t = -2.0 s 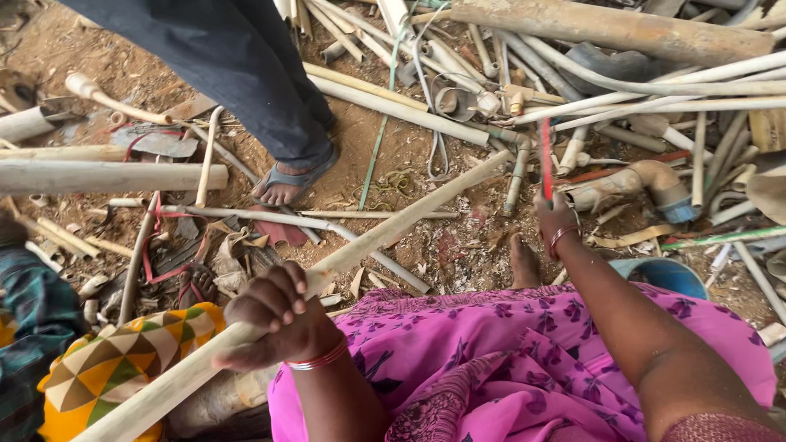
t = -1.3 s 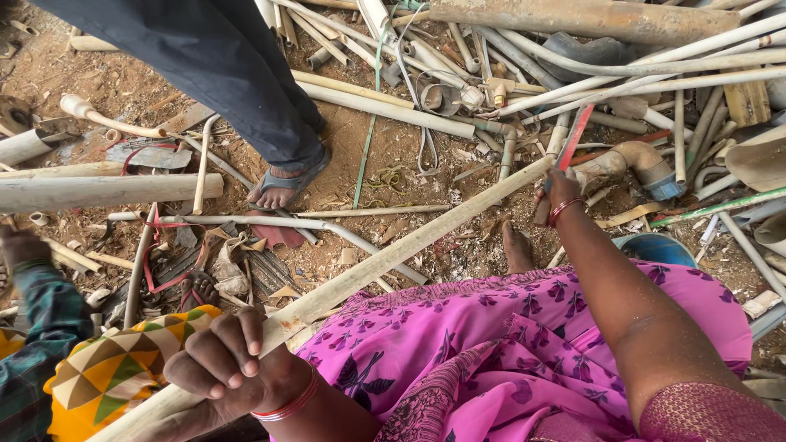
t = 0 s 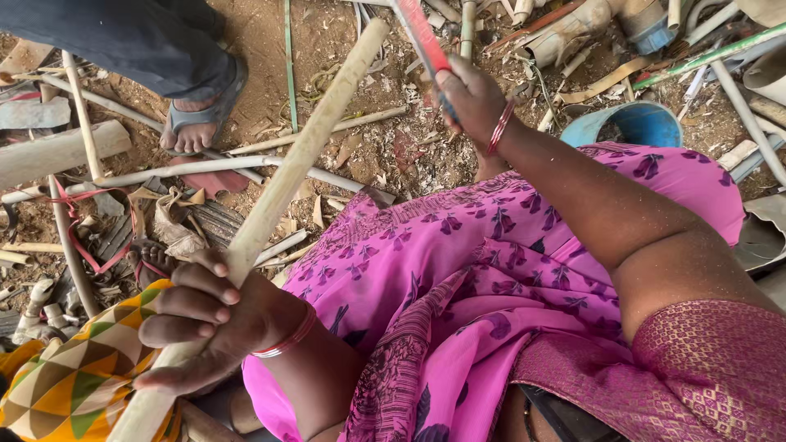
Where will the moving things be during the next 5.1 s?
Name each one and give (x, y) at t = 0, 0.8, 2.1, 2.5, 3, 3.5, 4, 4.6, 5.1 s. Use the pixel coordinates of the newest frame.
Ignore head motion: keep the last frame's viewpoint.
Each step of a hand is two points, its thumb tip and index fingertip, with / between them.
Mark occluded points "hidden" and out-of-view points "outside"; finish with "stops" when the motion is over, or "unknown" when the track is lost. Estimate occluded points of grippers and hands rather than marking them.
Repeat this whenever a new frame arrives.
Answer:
long cream plastic pipe: (239, 260) (272, 250) outside outside outside outside (143, 391) (215, 355) (231, 321)
red-bladed knife: (427, 47) (361, 104) (401, 81) (397, 88) (407, 83) (381, 100) (386, 170) (389, 56) (373, 96)
left hand: (136, 389)/(195, 331) (215, 360)/(261, 311) (292, 278)/(306, 258) (280, 280)/(296, 260) (291, 273)/(304, 254) (286, 266)/(301, 248) (255, 270)/(298, 248) (259, 284)/(281, 264) (264, 281)/(288, 262)
right hand: (444, 76)/(436, 81) (407, 145)/(406, 148) (420, 110)/(423, 118) (418, 115)/(420, 126) (421, 116)/(424, 124) (415, 135)/(417, 143) (405, 179)/(409, 173) (416, 99)/(417, 109) (395, 130)/(394, 129)

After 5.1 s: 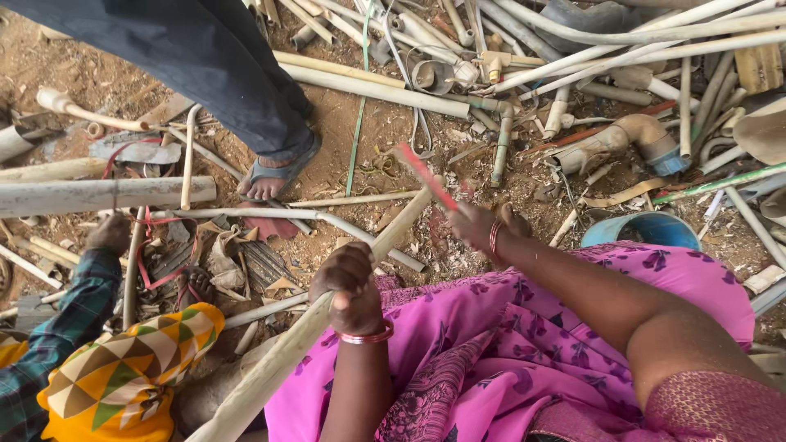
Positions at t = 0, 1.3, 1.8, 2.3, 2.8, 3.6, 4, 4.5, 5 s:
long cream plastic pipe: (307, 329) (376, 281) (410, 291) (365, 290) (360, 284) (360, 284) (340, 296) (343, 298) (383, 296)
red-bladed knife: (436, 188) (460, 162) (479, 175) (482, 179) (439, 177) (414, 215) (431, 204) (413, 227) (429, 222)
left hand: (342, 298)/(356, 294) (305, 397)/(331, 355) (389, 387)/(379, 370) (313, 345)/(351, 297) (282, 388)/(328, 334) (314, 339)/(342, 312) (290, 331)/(324, 311) (318, 317)/(342, 303) (377, 347)/(383, 319)
right hand: (450, 216)/(449, 216) (474, 187)/(474, 199) (479, 198)/(482, 205) (476, 193)/(473, 194) (465, 207)/(461, 222) (442, 247)/(446, 260) (450, 235)/(452, 249) (439, 263)/(445, 269) (449, 250)/(447, 257)

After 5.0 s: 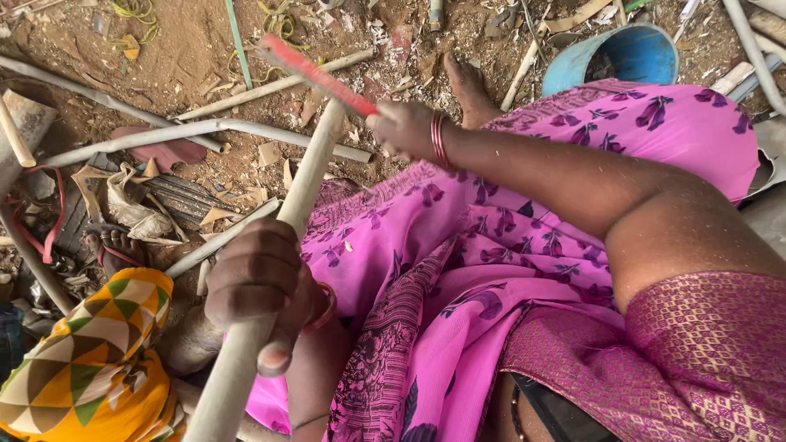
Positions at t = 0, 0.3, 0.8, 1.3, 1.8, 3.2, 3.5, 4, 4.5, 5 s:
long cream plastic pipe: (268, 273) (280, 259) (287, 257) (302, 256) (279, 266) (271, 303) (289, 347) (300, 381) (348, 360) (311, 393)
red-bladed knife: (334, 86) (317, 105) (331, 90) (378, 59) (355, 65) (304, 108) (336, 89) (400, 12) (354, 66) (322, 71)
left hand: (272, 363)/(283, 294) (286, 378)/(292, 299) (260, 407)/(278, 320) (288, 377)/(281, 343) (263, 351)/(294, 268) (301, 307)/(306, 267) (332, 298)/(329, 252) (322, 282)/(329, 248) (342, 248)/(338, 227) (321, 280)/(333, 243)
right hand: (370, 121)/(371, 128) (362, 143)/(366, 151) (369, 126)/(379, 137) (379, 89)/(382, 86) (358, 95)/(353, 95) (350, 149)/(353, 160) (372, 133)/(380, 137) (417, 55)/(421, 76) (392, 103)/(401, 119) (399, 99)/(402, 121)

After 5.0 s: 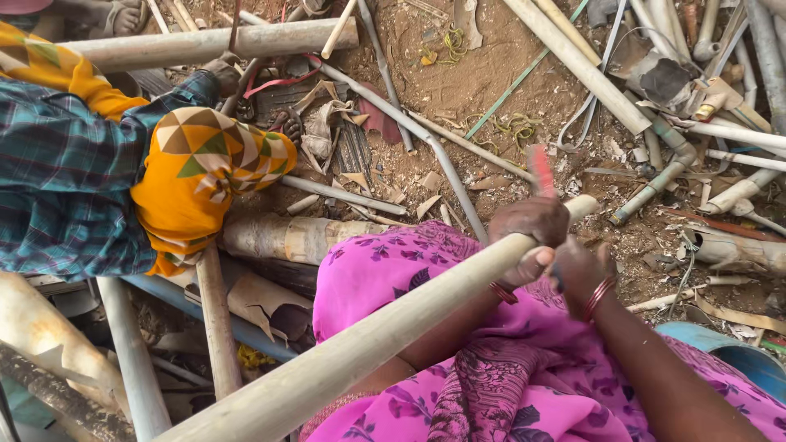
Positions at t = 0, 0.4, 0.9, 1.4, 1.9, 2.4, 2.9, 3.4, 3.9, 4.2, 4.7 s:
long cream plastic pipe: (411, 317) (462, 287) (465, 270) (531, 240) (639, 234) (561, 256) (560, 258) (554, 256) (548, 252) stops
red-bladed knife: (544, 184) (624, 181) (646, 182) outside outside (738, 174) (669, 175) (581, 210) (647, 178) (640, 178) hidden
left hand: (550, 253)/(547, 250) (561, 242)/(543, 235) (613, 254)/(590, 244) (650, 286)/(659, 270) (662, 257)/(655, 208) (582, 256)/(585, 246) (574, 262)/(555, 241) (568, 262)/(554, 234) (564, 258)/(546, 238) (571, 233)/(571, 244) (567, 256)/(553, 237)
right hand: (572, 243)/(552, 258) (612, 216)/(602, 222) (631, 198)/(617, 197) (764, 163)/(756, 157) outside (670, 234)/(676, 204) (677, 214)/(684, 237) (611, 243)/(624, 261) (660, 218)/(664, 235) (654, 212)/(663, 234) (638, 220)/(642, 235)

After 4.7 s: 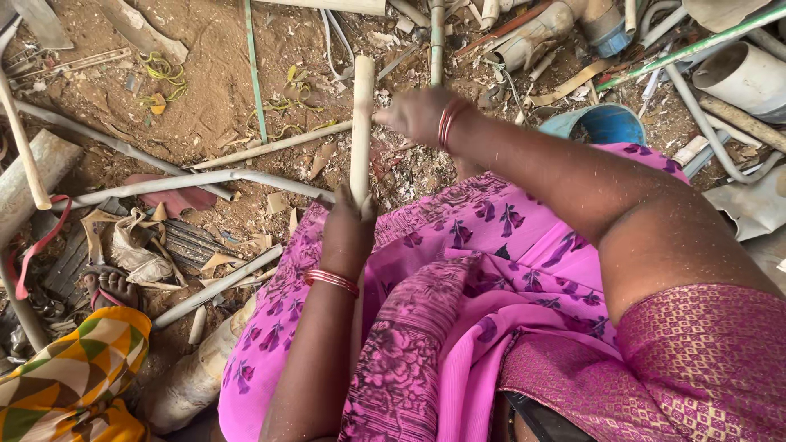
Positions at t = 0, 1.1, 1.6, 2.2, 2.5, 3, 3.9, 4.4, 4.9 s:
red-bladed knife: hidden hidden (366, 38) (370, 31) (341, 89) (355, 61) (354, 65) (307, 202) (325, 134)
left hand: (373, 197)/(353, 189) (375, 196)/(356, 187) (384, 199)/(378, 200) (385, 196)/(379, 197) (382, 196)/(372, 192) (378, 196)/(367, 196) (379, 208)/(365, 199) (385, 208)/(376, 191) (391, 211)/(387, 203)
right hand: (389, 114)/(408, 116) (384, 132)/(394, 135) (407, 71)/(420, 82) (406, 56)/(409, 63) (387, 101)/(399, 99) (386, 99)/(396, 99) (389, 104)/(392, 101) (379, 155)/(385, 149) (423, 51)/(424, 49)

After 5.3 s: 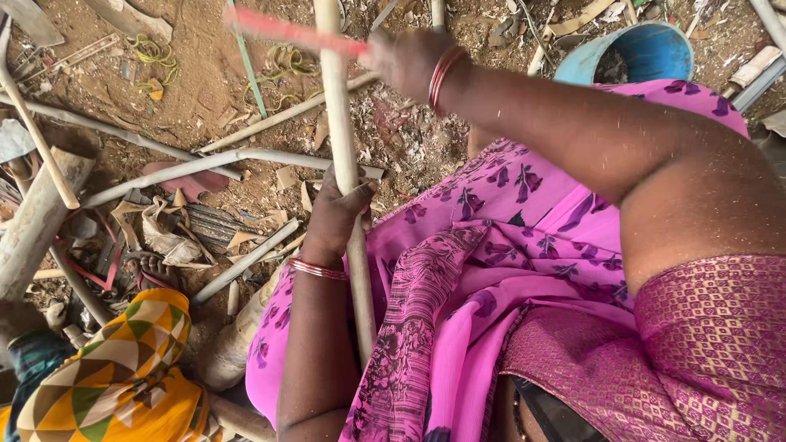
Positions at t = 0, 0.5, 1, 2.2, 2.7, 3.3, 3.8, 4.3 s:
long cream plastic pipe: (346, 178) (370, 184) (361, 189) (389, 217) (239, 212) (289, 183) (314, 185) (315, 191)
red-bladed knife: (313, 38) (331, 83) hidden hidden hidden outside (377, 96) hidden
left hand: (374, 185)/(362, 173) (390, 176)/(376, 163) (379, 174)/(357, 155) (395, 278)/(393, 252) (216, 287)/(168, 295) (294, 177)/(284, 173) (328, 176)/(313, 173) (329, 175)/(313, 176)
right hand: (365, 79)/(378, 69) (381, 90)/(385, 69) (379, 78)/(384, 64) unknown

